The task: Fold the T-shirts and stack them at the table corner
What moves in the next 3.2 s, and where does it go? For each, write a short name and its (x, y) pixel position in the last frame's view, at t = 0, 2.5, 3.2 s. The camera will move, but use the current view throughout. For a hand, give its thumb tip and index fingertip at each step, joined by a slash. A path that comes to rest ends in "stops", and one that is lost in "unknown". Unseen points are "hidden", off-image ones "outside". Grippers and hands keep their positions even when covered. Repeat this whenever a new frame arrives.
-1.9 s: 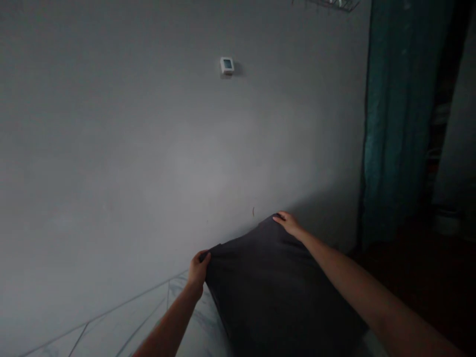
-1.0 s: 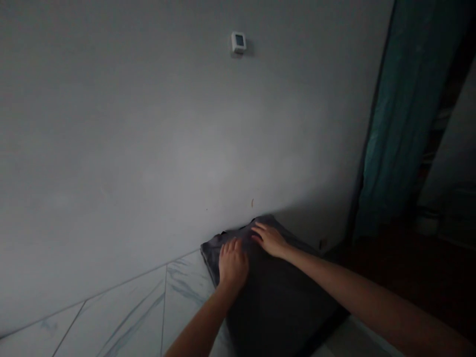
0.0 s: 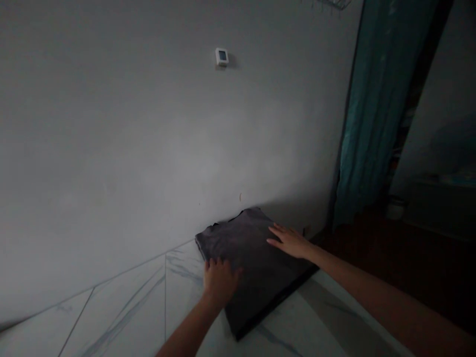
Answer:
right hand: (266, 241)/(267, 229) outside outside

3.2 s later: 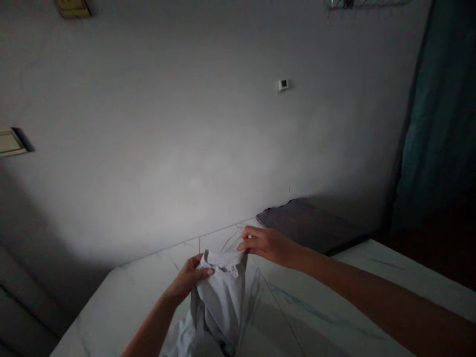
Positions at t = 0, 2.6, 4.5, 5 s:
white T-shirt with lettering: (214, 312) (192, 271) (221, 337) (225, 341)
left hand: (212, 270)/(215, 261) (139, 204)/(133, 216) unknown
right hand: (243, 251)/(239, 252) (239, 180)/(246, 183) (310, 338)/(321, 348) (316, 322)/(313, 325)

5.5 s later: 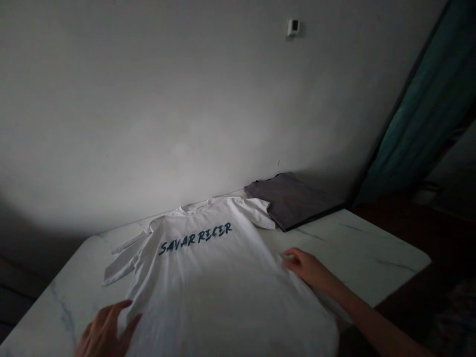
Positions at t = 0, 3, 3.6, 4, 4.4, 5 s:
white T-shirt with lettering: (212, 290) (208, 272) (204, 265) (201, 265) (206, 257) (207, 263)
right hand: (283, 260)/(282, 255) (244, 220)/(242, 224) (159, 232)/(157, 226) (169, 227)/(168, 221) (208, 215)/(207, 207) (206, 201)/(207, 200)

